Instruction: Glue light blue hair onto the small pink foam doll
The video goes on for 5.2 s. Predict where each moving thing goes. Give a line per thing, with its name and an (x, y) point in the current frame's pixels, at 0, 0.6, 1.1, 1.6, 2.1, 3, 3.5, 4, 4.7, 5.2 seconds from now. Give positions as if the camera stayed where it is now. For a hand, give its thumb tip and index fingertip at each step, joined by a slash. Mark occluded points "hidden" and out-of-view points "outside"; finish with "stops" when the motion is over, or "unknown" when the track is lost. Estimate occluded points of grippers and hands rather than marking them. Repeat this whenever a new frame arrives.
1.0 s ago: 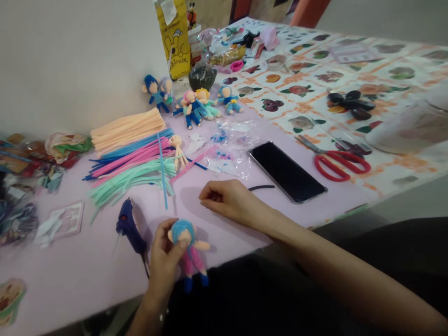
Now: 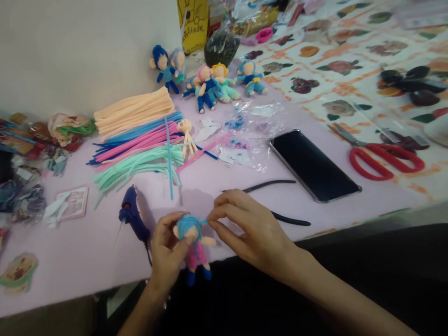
pink doll with light blue hair: (193, 245) (195, 251) (194, 253) (194, 254) (194, 254) (194, 255) (198, 259) (197, 260) (197, 266) (198, 268)
small light blue pipe cleaner piece: (203, 222) (201, 233) (198, 235) (196, 237) hidden hidden hidden hidden hidden hidden
left hand: (191, 232)/(181, 216) (191, 240)/(183, 227) (190, 243)/(185, 231) (189, 243)/(180, 232) (189, 246)/(181, 240) (188, 248)/(193, 240) (188, 248)/(191, 239) (188, 248)/(191, 241) (191, 248)/(178, 227) (195, 250)/(179, 228)
right hand: (211, 217)/(209, 223) (207, 225)/(207, 235) (204, 227)/(203, 237) (201, 229)/(201, 239) (200, 231)/(200, 241) (202, 233)/(201, 245) (205, 234)/(204, 245) (203, 235)/(204, 249) (207, 242)/(198, 245) (203, 241)/(203, 247)

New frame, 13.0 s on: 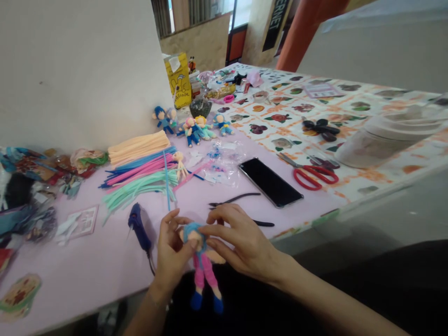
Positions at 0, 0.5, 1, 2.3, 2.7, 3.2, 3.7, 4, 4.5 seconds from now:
pink doll with light blue hair: (200, 259) (200, 259) (201, 252) (204, 219) (166, 165) (159, 167) (162, 172) (159, 176) (158, 180)
left hand: (195, 235)/(178, 211) (195, 237)/(176, 210) (196, 238)/(177, 212) (181, 244)/(170, 226) (89, 251)/(82, 264) (28, 279)/(44, 285) unknown
right hand: (210, 234)/(200, 231) (209, 235)/(198, 231) (209, 234)/(195, 231) (199, 222)/(202, 223) (164, 168)/(165, 164) (155, 167)/(159, 167) (156, 172)/(162, 174) (154, 178)/(159, 177) (153, 184)/(163, 184)

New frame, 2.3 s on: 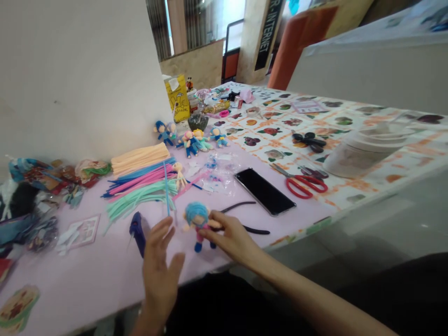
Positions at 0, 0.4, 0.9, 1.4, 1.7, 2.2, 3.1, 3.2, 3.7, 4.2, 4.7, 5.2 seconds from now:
pink doll with light blue hair: (200, 225) (165, 174) (159, 177) (161, 181) (159, 185) stops
left hand: (179, 248)/(169, 231) (96, 252)/(89, 263) (28, 287)/(43, 293) unknown
right hand: (196, 228)/(199, 229) (164, 177)/(165, 174) (155, 177)/(159, 177) (156, 181)/(162, 183) (154, 187)/(159, 185) (153, 192)/(162, 192) (161, 177)/(160, 176) (161, 178)/(159, 176) (158, 186)/(158, 179) stops

